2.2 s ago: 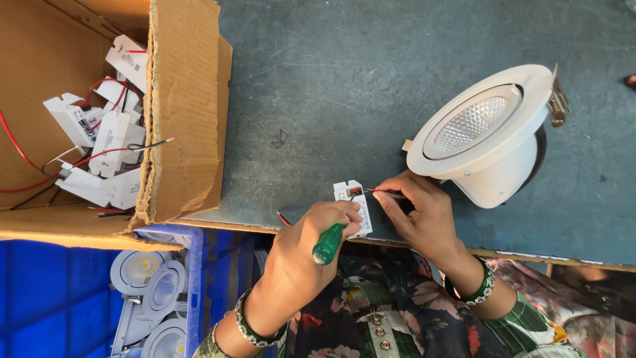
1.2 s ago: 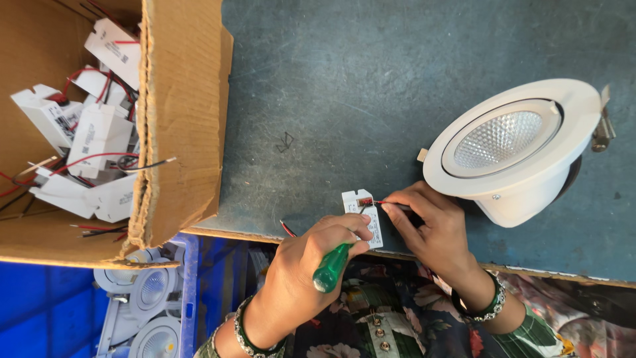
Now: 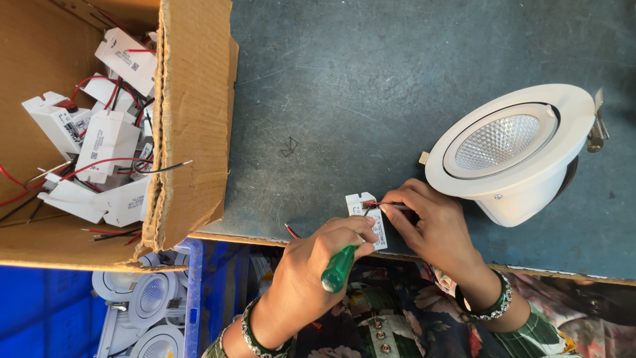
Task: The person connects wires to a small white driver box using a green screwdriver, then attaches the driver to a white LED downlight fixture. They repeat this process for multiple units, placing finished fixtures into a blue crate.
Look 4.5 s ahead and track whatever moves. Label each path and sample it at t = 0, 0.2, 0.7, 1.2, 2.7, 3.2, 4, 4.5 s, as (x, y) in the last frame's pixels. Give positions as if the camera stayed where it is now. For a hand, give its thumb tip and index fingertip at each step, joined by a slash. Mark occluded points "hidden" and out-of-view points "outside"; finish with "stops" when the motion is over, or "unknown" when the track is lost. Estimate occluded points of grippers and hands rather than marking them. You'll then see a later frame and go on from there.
green screwdriver: (342, 262) (343, 265) (323, 254) (327, 254) (332, 251) (351, 253) (350, 246) (349, 247)
left hand: (370, 249)/(354, 233) (372, 252)/(354, 237) (360, 247)/(340, 230) (360, 245)/(341, 232) (366, 241)/(346, 227) (374, 239)/(365, 227) stops

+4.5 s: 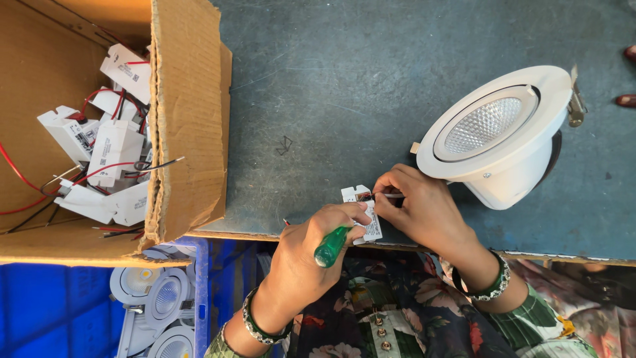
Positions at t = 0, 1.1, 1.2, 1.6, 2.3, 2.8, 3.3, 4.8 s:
green screwdriver: (335, 241) (340, 237) (340, 235) (339, 233) (339, 229) (340, 232) (329, 227) (297, 88)
small white driver box: (362, 213) (359, 219) (358, 220) (357, 221) (360, 224) (360, 227) (363, 223) (359, 209)
left hand: (359, 230)/(346, 215) (358, 231)/(349, 217) (357, 230)/(346, 218) (357, 232)/(346, 220) (354, 229)/(345, 217) (358, 231)/(347, 218) (349, 228)/(339, 214) (375, 229)/(356, 187)

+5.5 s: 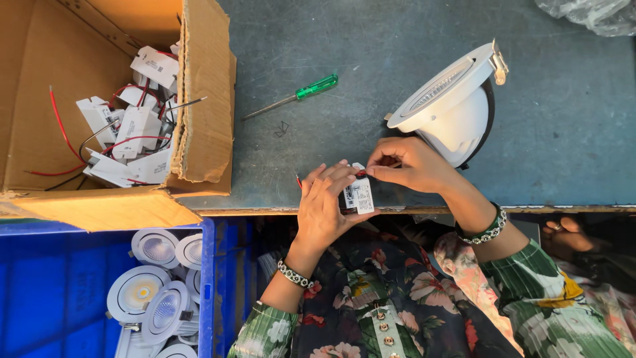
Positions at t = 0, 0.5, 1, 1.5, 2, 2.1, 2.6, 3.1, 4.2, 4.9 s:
small white driver box: (358, 191) (357, 191) (351, 188) (358, 191) (314, 221) (302, 240) (196, 308) (125, 354) (184, 281) hidden
white LED downlight: (449, 107) (449, 107) (449, 107) (450, 102) (426, 182) (401, 215) (183, 356) (11, 340) (139, 279) hidden
left hand: (377, 209)/(351, 175) (376, 210)/(349, 179) (377, 204)/(346, 167) (391, 187)/(366, 158) (352, 227)/(370, 198) (360, 251)/(368, 225) (191, 357)/(189, 318) outside/(32, 348) (143, 286)/(147, 287) (202, 218)/(190, 209)
right hand: (371, 172)/(370, 169) (370, 175)/(373, 171) (401, 186)/(407, 177) (431, 143)/(486, 92) (434, 191)/(447, 117) (372, 229)/(371, 149) outside/(174, 332) (246, 292)/(243, 285) (182, 273)/(178, 270) (619, 60)/outside

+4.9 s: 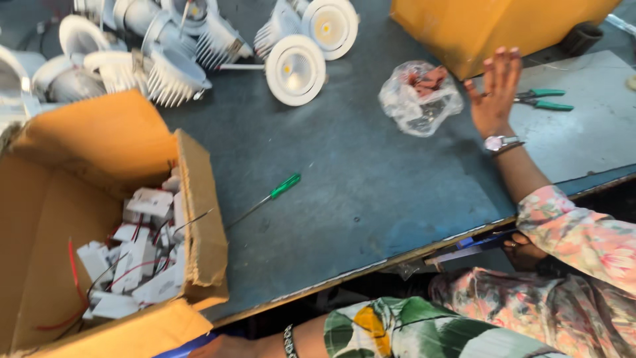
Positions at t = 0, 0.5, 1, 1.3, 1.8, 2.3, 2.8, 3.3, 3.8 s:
white LED downlight: (295, 70) (295, 70) (295, 70) (295, 70) (295, 70) (279, 67) (330, 103) (389, 173) (390, 159)
left hand: (190, 328)/(175, 325) (303, 286)/(291, 283) (308, 256)/(303, 265) (307, 262)/(304, 268) (312, 260)/(306, 268) (310, 273)/(302, 282) (312, 262)/(307, 270) (313, 267)/(308, 274) (318, 271)/(313, 278)
right hand: (453, 115)/(451, 92) (440, 76)/(408, 82) (446, 193)/(453, 200) (382, 179)/(391, 175) (272, 113)/(273, 84) (281, 62)/(267, 33) (343, 91)/(328, 75) (406, 157)/(387, 155) (455, 105)/(458, 105)

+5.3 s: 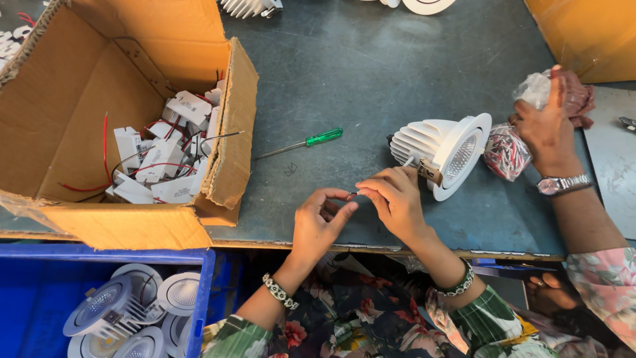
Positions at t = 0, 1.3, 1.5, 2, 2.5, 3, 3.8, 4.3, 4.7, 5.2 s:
left hand: (350, 205)/(342, 195) (341, 206)/(340, 206) (327, 204)/(327, 203) (350, 215)/(344, 205) (343, 209)/(339, 208) (350, 216)/(342, 205) (348, 209)/(344, 208) (338, 208)/(334, 198) (352, 212)/(351, 203) (350, 202)/(347, 212)
right hand: (361, 191)/(361, 185) (356, 203)/(357, 201) (356, 201)/(359, 202) (355, 205)/(359, 205) (354, 207)/(357, 205) (356, 205)/(358, 203) (356, 207)/(361, 209) (360, 203)/(362, 201) (359, 209)/(363, 206) (358, 206)/(362, 206)

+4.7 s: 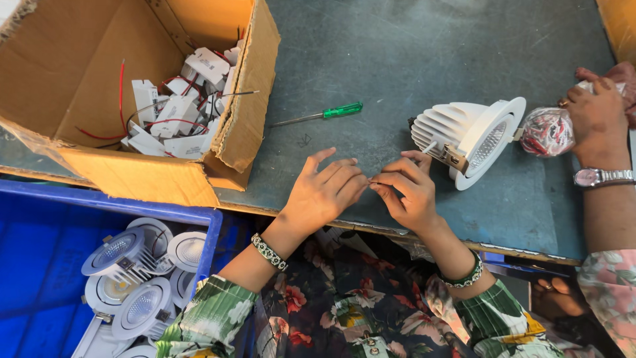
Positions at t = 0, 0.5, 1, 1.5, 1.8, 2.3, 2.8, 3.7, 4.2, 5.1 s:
left hand: (364, 186)/(364, 177) (364, 177)/(359, 187) (356, 190)/(359, 174) (364, 189)/(361, 186) (357, 182)/(360, 191) (362, 199)/(363, 183) (363, 191)/(364, 182) (359, 191)/(353, 190) (354, 188)/(352, 185) (351, 192)/(345, 182)

